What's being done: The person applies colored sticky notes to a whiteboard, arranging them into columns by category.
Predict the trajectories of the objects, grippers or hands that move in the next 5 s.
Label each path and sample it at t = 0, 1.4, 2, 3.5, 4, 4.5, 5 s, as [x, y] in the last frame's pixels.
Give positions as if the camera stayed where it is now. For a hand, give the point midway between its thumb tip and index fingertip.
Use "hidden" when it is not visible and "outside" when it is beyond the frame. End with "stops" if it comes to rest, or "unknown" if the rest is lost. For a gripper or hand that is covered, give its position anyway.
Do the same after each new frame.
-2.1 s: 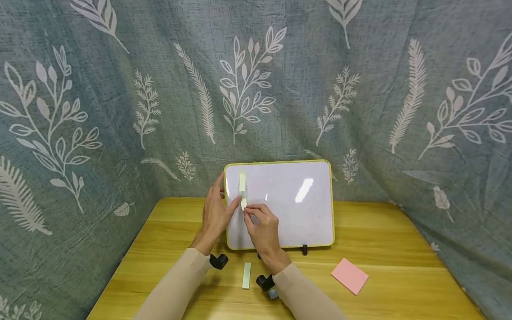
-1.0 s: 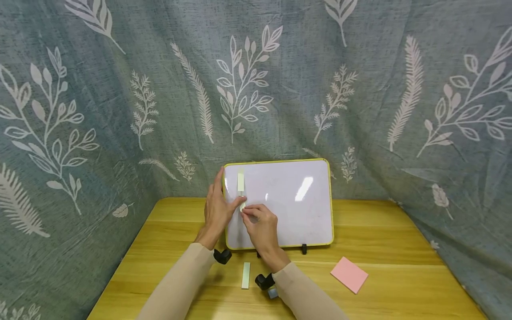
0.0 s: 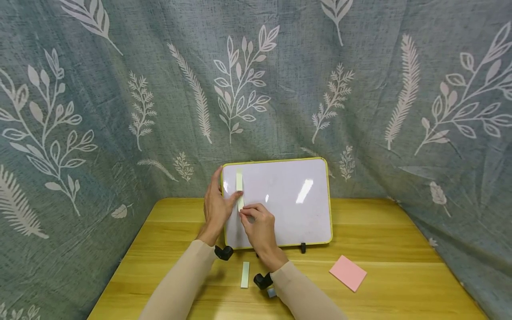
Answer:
left hand: [239, 178] [235, 199] [235, 218] [247, 272] stops
right hand: [246, 210] [249, 226] [253, 242] [247, 275] [249, 276] [250, 274] [250, 267]

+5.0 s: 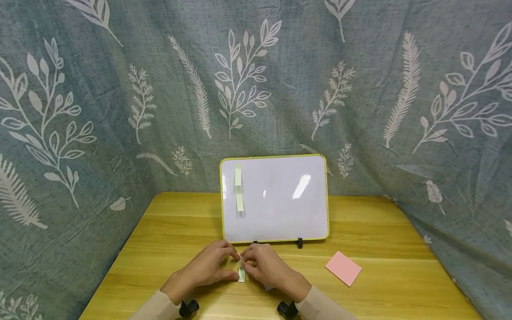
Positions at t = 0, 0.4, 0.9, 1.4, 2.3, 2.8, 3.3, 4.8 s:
light green sticky note strip: [242, 268] [241, 266] [242, 262] [243, 255] [251, 239] [253, 226] [249, 224] [242, 219]
left hand: [246, 265] [248, 263] [248, 264] [247, 263] [249, 262] [250, 264] [249, 257] [236, 203]
right hand: [247, 261] [246, 260] [247, 251] [252, 244] [259, 228] [261, 226] [258, 229] [249, 224]

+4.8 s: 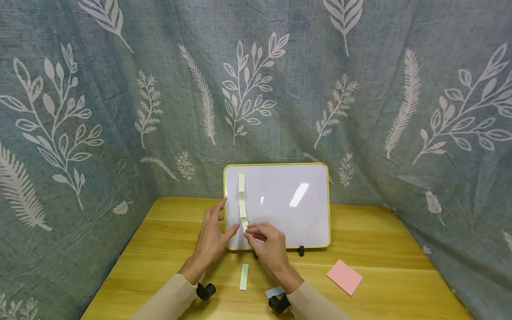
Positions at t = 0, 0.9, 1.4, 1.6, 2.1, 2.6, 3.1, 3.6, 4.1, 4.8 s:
right hand: [251, 230] [249, 231] [249, 231] [248, 231] [248, 234] [248, 234] [248, 235] [248, 236] [249, 237] [262, 238]

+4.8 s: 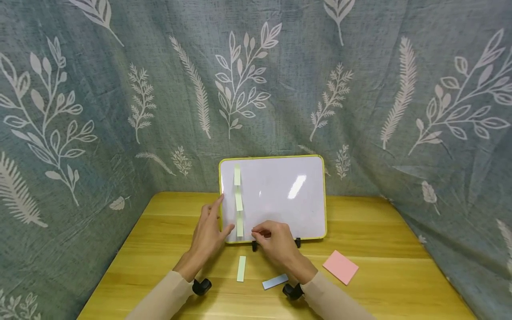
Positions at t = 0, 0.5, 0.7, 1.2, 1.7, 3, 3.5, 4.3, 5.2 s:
left hand: [235, 208] [240, 223] [246, 232] [268, 263] [277, 278] [278, 271] stops
right hand: [259, 231] [267, 242] [273, 251] [281, 270] [284, 270] [279, 275] [280, 274] [279, 268] [279, 270]

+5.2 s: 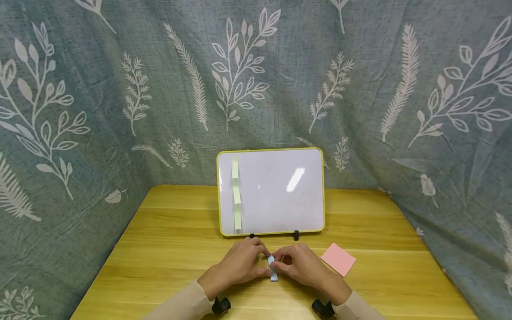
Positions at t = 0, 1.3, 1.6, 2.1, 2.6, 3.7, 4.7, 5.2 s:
light blue sticky note strip: [271, 263] [275, 256] [275, 253] [275, 250] [275, 230] [272, 189] [268, 173] [268, 167]
left hand: [277, 262] [278, 262] [278, 262] [279, 261] [279, 261] [280, 262] [273, 227] [256, 174]
right hand: [277, 262] [281, 245] [281, 241] [282, 238] [283, 223] [283, 189] [279, 177] [276, 172]

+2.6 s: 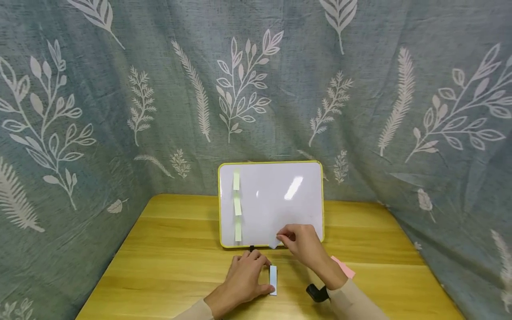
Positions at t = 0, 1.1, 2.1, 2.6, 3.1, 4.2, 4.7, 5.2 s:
light blue sticky note strip: [274, 243] [272, 201] [269, 186] [269, 180] [264, 176] [259, 175] stops
left hand: [279, 274] [279, 275] [273, 239] [257, 186] [256, 167] [259, 166] stops
right hand: [283, 235] [284, 202] [279, 189] [277, 184] [271, 179] [265, 179] stops

